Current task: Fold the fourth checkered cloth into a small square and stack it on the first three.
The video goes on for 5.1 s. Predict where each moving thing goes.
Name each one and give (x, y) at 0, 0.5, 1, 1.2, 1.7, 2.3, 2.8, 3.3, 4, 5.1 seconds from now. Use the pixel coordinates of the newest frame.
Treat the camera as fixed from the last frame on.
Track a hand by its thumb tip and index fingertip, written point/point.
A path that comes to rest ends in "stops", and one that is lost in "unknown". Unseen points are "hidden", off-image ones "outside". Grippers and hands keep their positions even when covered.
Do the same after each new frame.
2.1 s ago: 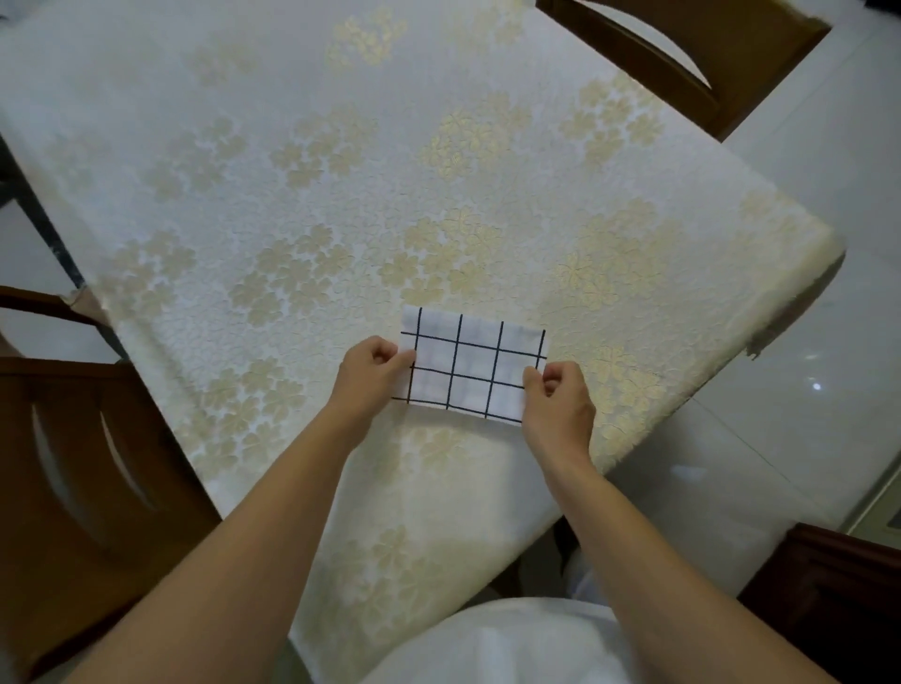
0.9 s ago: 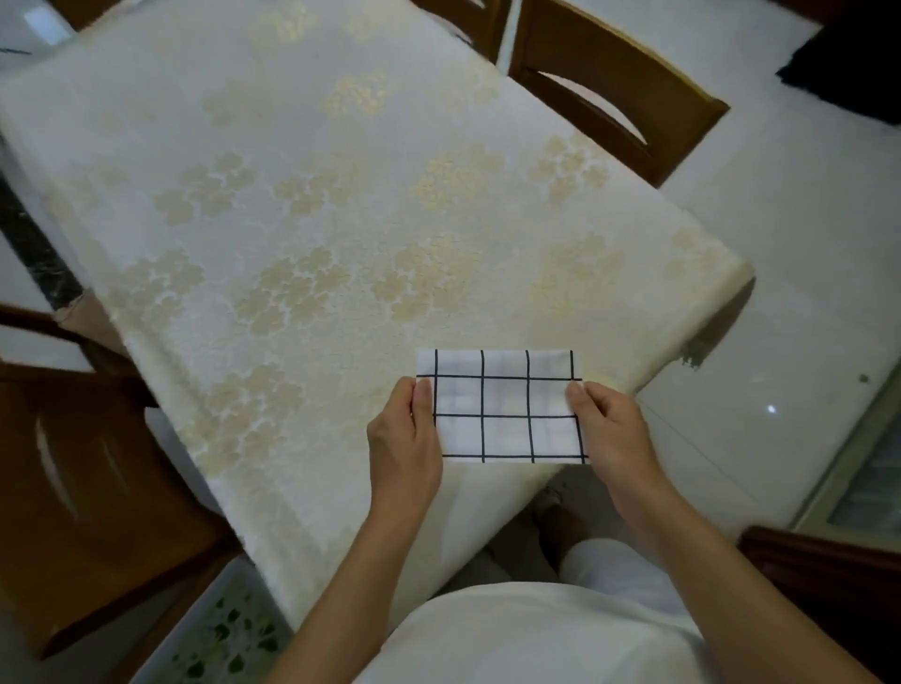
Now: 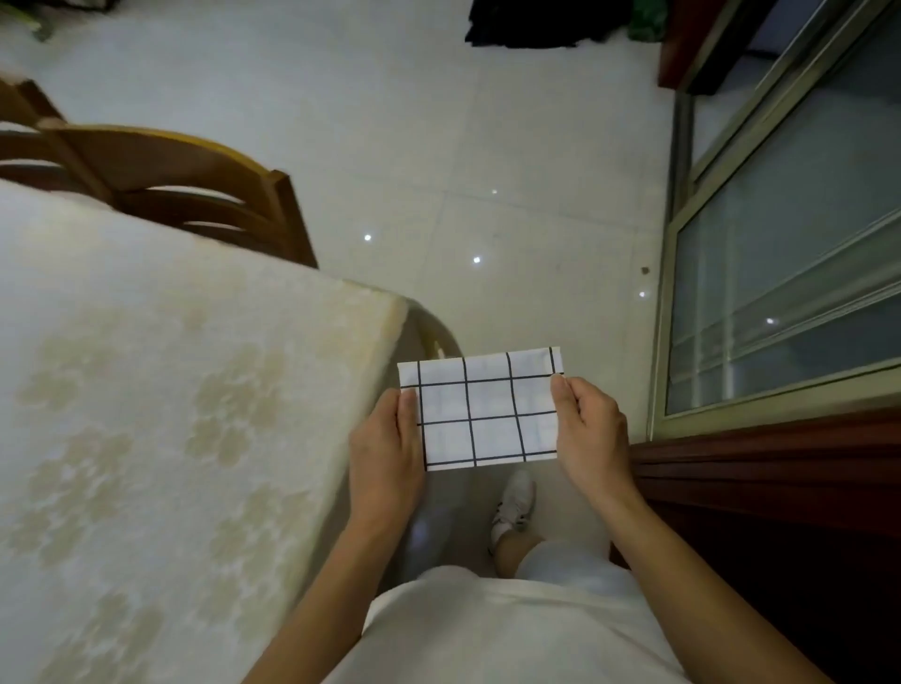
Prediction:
folded white checkered cloth: (486, 408) (565, 292) (537, 144) (510, 93) (455, 31) outside outside outside outside outside
left hand: (405, 394)/(415, 425) (491, 276)/(499, 313) (474, 139)/(479, 167) (448, 94)/(458, 119) (402, 38)/(415, 57) outside outside outside outside outside
right hand: (558, 381)/(574, 422) (628, 277)/(644, 310) (591, 131)/(604, 157) (560, 79)/(573, 98) (497, 19)/(513, 25) outside outside outside outside outside

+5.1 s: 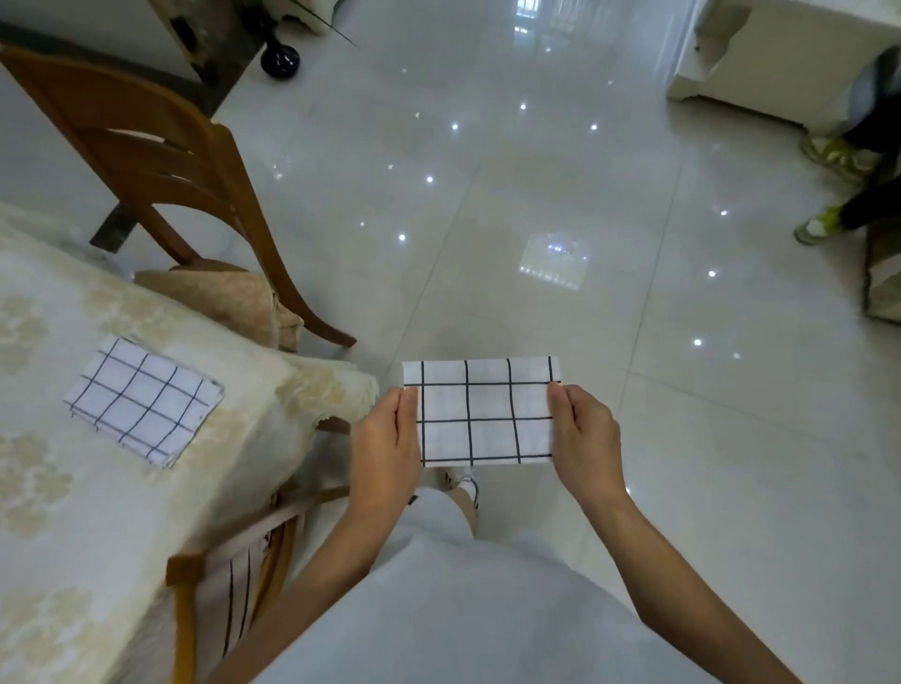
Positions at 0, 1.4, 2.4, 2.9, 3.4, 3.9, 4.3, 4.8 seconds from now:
folded white checkered cloth: (484, 412) (211, 101) (91, 323) (104, 385) (129, 403) (111, 399) stops
left hand: (410, 392)/(422, 423) (159, 144)/(203, 164) (117, 387)/(154, 363) (145, 421)/(155, 411) (171, 437)/(183, 433) (170, 383)/(161, 403) (199, 322)/(186, 372) (203, 321)/(201, 377)
right hand: (557, 388)/(567, 429) (224, 56)/(248, 70) (38, 288)/(69, 281) (48, 363)/(65, 352) (80, 386)/(92, 378) (77, 348)/(73, 357) (154, 318)/(131, 350) (171, 321)/(145, 354)

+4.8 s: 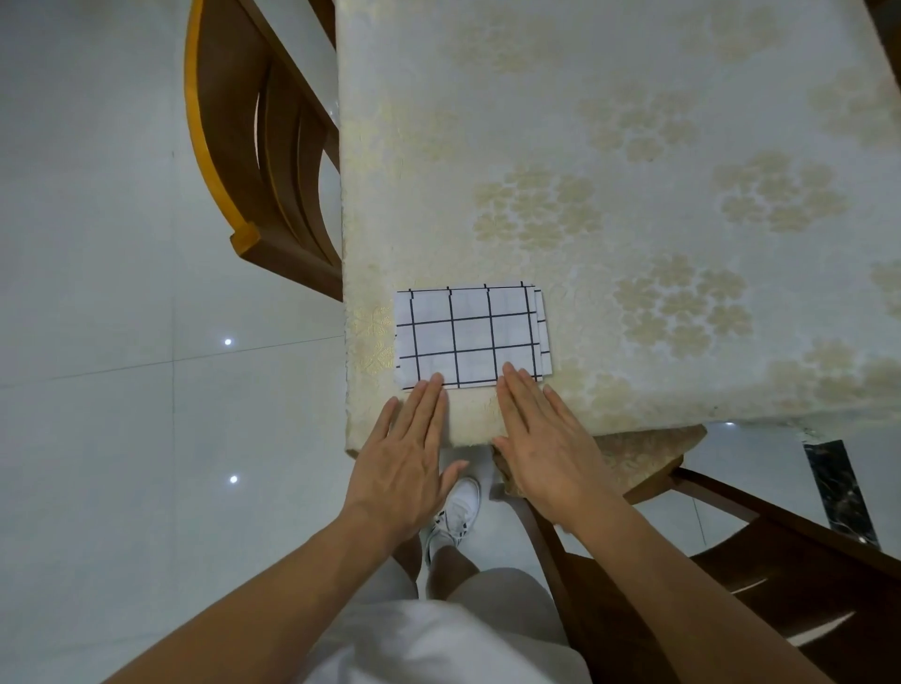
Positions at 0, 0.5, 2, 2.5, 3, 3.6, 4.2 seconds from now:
left hand: (464, 456)/(435, 396) (467, 442)/(439, 379) (443, 428)/(424, 381) (433, 388)/(411, 330) (440, 376)/(416, 324) (444, 371)/(420, 317) (465, 391)/(439, 345)
right hand: (500, 434)/(511, 384) (495, 423)/(508, 373) (529, 426)/(516, 363) (560, 396)/(548, 336) (547, 390)/(548, 339) (538, 368)/(551, 325) (521, 370)/(531, 334)

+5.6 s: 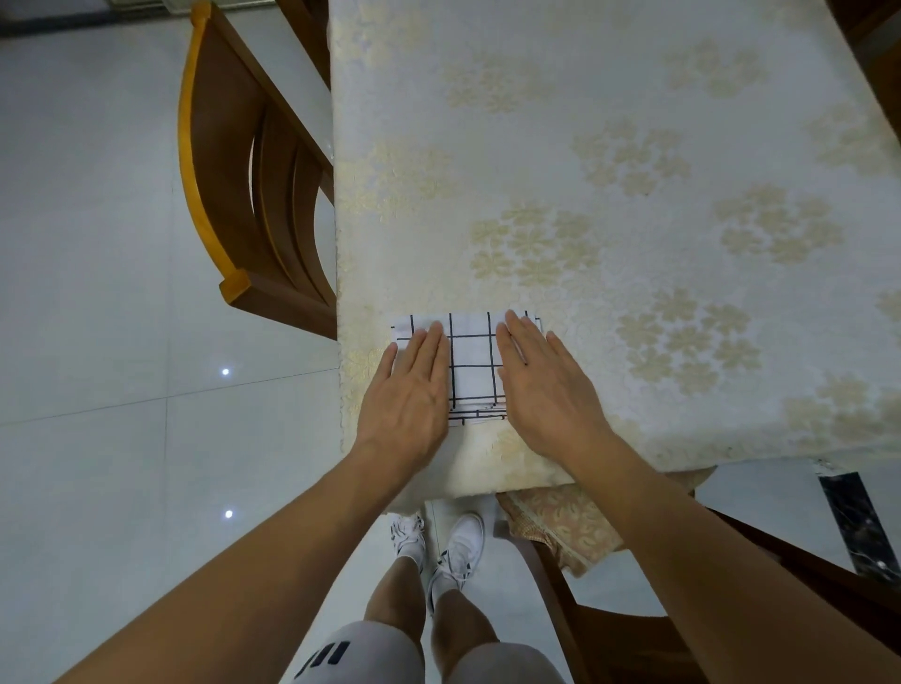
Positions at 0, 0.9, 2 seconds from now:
left hand: (443, 379)/(440, 328) (426, 391)/(437, 334) (428, 403)/(439, 348)
right hand: (510, 366)/(506, 318) (514, 388)/(504, 334) (520, 399)/(509, 356)

